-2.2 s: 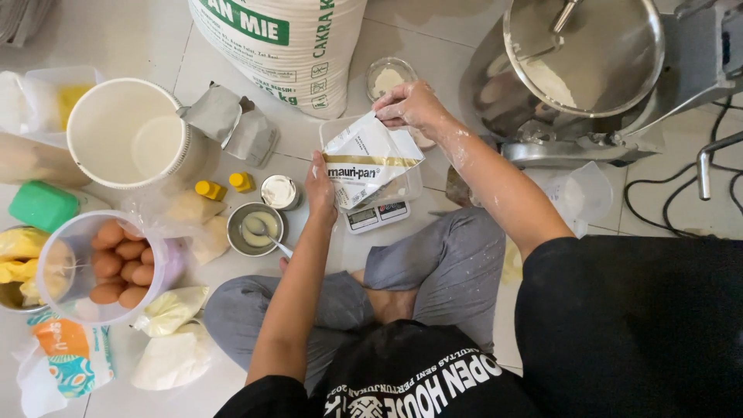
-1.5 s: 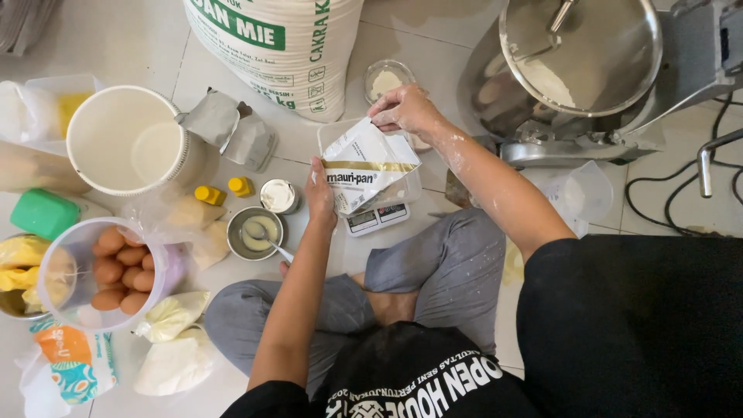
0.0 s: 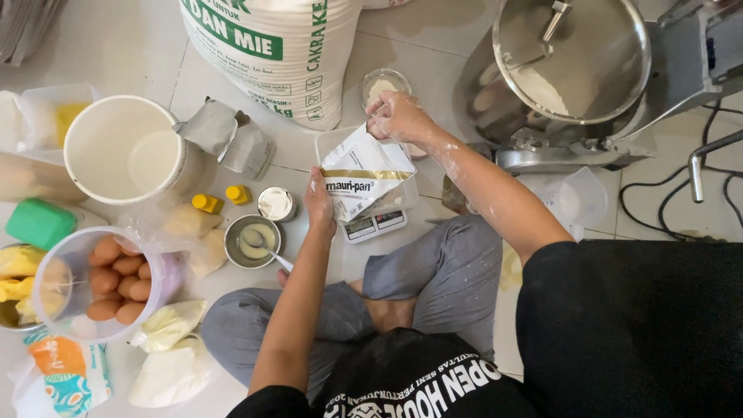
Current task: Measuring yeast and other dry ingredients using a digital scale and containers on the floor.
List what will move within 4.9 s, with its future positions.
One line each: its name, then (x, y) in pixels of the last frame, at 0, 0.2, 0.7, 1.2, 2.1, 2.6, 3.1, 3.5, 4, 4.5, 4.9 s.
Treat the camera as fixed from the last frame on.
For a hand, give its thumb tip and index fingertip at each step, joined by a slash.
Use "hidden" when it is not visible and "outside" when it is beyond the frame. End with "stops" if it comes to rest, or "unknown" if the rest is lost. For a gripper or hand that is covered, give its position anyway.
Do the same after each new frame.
white and gold Mauri-pan yeast bag: (360, 174) (362, 175) (334, 170) (332, 170) (339, 179) (363, 184) (364, 184) (355, 181) (347, 176) (337, 171) (333, 171)
left hand: (314, 164)/(320, 169) (316, 163)/(321, 171) (290, 161)/(305, 171) (287, 161)/(305, 170) (294, 169)/(305, 179) (316, 175)/(328, 180) (317, 177)/(329, 181) (309, 172)/(323, 179) (298, 170)/(315, 176) (291, 165)/(308, 174) (288, 166)/(306, 175)
right hand: (378, 126)/(368, 113) (376, 132)/(372, 114) (372, 155)/(373, 152) (372, 191)/(372, 183) (369, 158)/(373, 154) (370, 141)/(368, 132) (377, 143)/(372, 116) (381, 139)/(382, 131) (392, 178)/(390, 169) (383, 188)/(387, 169) (365, 193)/(363, 174)

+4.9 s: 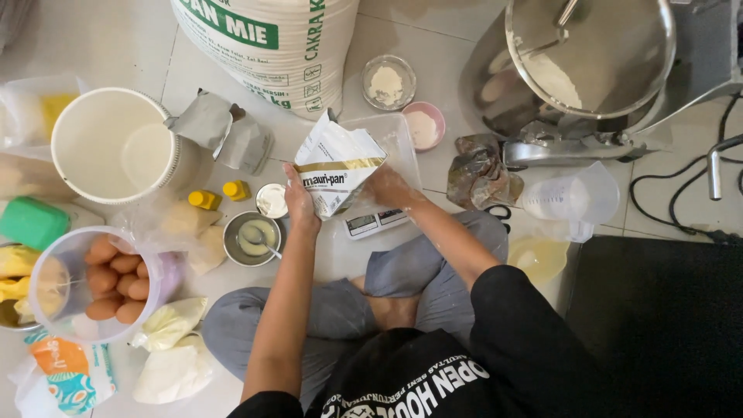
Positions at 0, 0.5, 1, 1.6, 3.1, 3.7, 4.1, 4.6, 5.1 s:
white and gold Mauri-pan yeast bag: (333, 167) (334, 168) (338, 178) (340, 176) (343, 177) (344, 179) (339, 182) (325, 185) (294, 113)
left hand: (286, 163)/(305, 171) (289, 162)/(305, 172) (291, 172)/(303, 177) (293, 170)/(305, 174) (295, 173)/(311, 179) (296, 172)/(314, 179) (290, 183)/(312, 183) (275, 190)/(298, 183) (239, 157)/(253, 141)
right hand: (366, 189)/(364, 169) (365, 191)/(368, 179) (370, 149)/(372, 142) (379, 149)/(381, 156) (378, 171)/(376, 160) (387, 170)/(387, 168) (387, 178)/(385, 161) (420, 180)/(393, 157) (328, 104)/(332, 98)

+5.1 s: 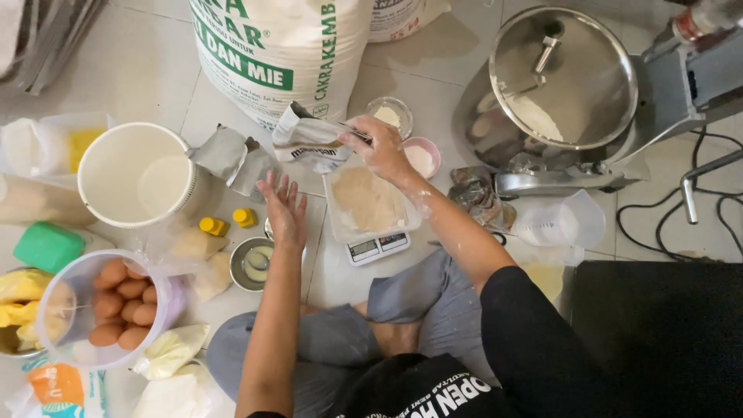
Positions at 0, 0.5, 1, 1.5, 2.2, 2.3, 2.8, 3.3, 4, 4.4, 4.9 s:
white and gold Mauri-pan yeast bag: (311, 142) (294, 145) (288, 140) stops
clear square plastic container: (370, 197) (370, 197) (370, 190) (382, 152) (387, 153) (402, 139) outside (551, 40) (550, 75) (563, 79) (402, 146)
left hand: (258, 183)/(269, 169) (259, 185)/(280, 176) (338, 228)/(333, 216) (341, 199)/(332, 183) (366, 209)/(364, 198) (377, 199)/(368, 184) (479, 75)/(416, 35) (498, 70)/(491, 48) (506, 68)/(479, 21) (530, 82)/(531, 41) (318, 184)/(320, 174)
right hand: (341, 135)/(344, 130) (307, 139)/(309, 125) (414, 201)/(420, 204) (435, 172)/(440, 168) (449, 128)/(444, 120) (467, 116)/(465, 104) (566, 138)/(591, 116) (598, 125)/(604, 105) (572, 129)/(586, 114) (591, 131)/(609, 114) (392, 207)/(382, 205)

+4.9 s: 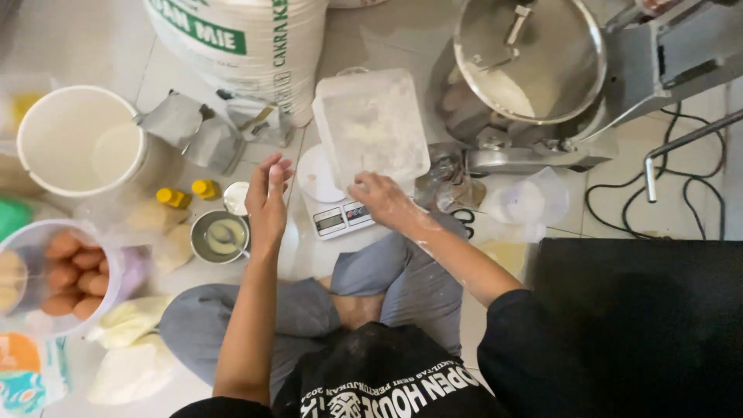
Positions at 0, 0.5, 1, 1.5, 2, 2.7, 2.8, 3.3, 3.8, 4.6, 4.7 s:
clear square plastic container: (370, 128) (324, 162) (319, 164) stops
green and silver foil pouch: (172, 120) (172, 120) (172, 120) (172, 120) (171, 104) (112, 20) outside (352, 169) (367, 143) (363, 143) (368, 147)
silver foil pouch with dark clip: (215, 143) (215, 143) (227, 127) (247, 127) (234, 125) stops
left hand: (275, 168)/(279, 156) (201, 180)/(186, 167) (220, 130)/(214, 131) (237, 124)/(231, 126) (165, 107)/(147, 79) (88, 9)/(100, 14) outside (332, 149)/(345, 157) (362, 168)/(363, 162) (352, 175)/(350, 171) (354, 179)/(351, 179)
right hand: (360, 192)/(349, 189) (324, 227)/(313, 200) (338, 217)/(334, 195) (295, 158)/(297, 136) (324, 163)/(325, 143) (347, 178)/(349, 165) (331, 167)/(329, 159) (388, 167)/(353, 172) (396, 162)/(371, 160) (401, 159)/(369, 160) (404, 162)/(374, 162)

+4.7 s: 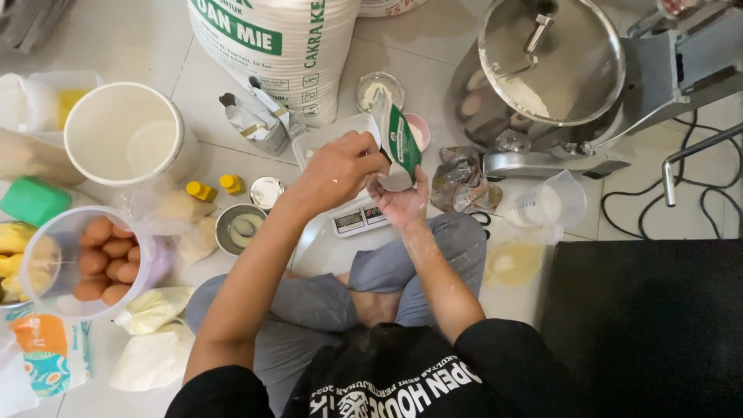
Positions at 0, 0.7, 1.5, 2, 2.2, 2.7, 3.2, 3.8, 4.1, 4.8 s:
green and silver foil pouch: (396, 142) (422, 146) (425, 143) (428, 140) (425, 140) (424, 139) (425, 141) (403, 135) (380, 127) (201, 47)
left hand: (382, 172)/(380, 171) (373, 138)/(369, 132) (373, 130)/(371, 127) (372, 127)/(368, 124) (370, 131)/(365, 129) (369, 127)/(365, 125) (368, 127)/(364, 124) (377, 109)/(390, 104) (367, 100)/(366, 95) outside/(163, 8)
right hand: (424, 162)/(394, 161) (441, 164)/(454, 147) (439, 159)/(466, 130) (445, 164)/(464, 130) (441, 164)/(464, 131) (432, 158)/(463, 125) (435, 155)/(463, 127) (432, 154)/(401, 148) (430, 150)/(366, 147) (482, 187)/(441, 167)

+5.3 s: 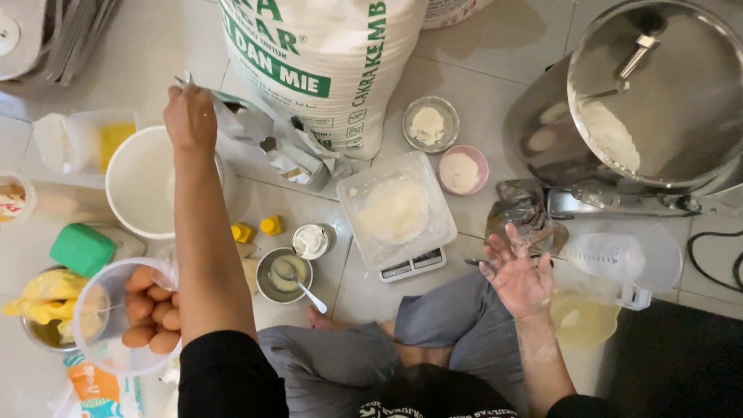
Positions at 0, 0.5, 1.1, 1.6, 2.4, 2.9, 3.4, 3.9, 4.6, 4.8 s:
clear square plastic container: (396, 211) (396, 211) (399, 181) (440, 178) (668, 76) (672, 74) (652, 103) (504, 132) (470, 170) (473, 172)
green and silver foil pouch: (238, 118) (232, 135) stops
left hand: (201, 100)/(205, 102) (237, 150)/(219, 117) (367, 241)/(354, 218) (386, 237)/(356, 204) (359, 253)/(344, 221) (355, 255)/(344, 227) (346, 253)/(337, 227) (369, 247)/(361, 227) (398, 216)/(361, 202) (393, 213)/(365, 202)
right hand: (552, 255)/(511, 224) (454, 213)/(468, 200) (464, 215)/(468, 219) (496, 221)/(511, 186) (712, 134)/outside (706, 133)/(733, 83) (674, 144)/(710, 100) (534, 172)/(564, 156) (498, 204)/(509, 193) (498, 203)/(512, 193)

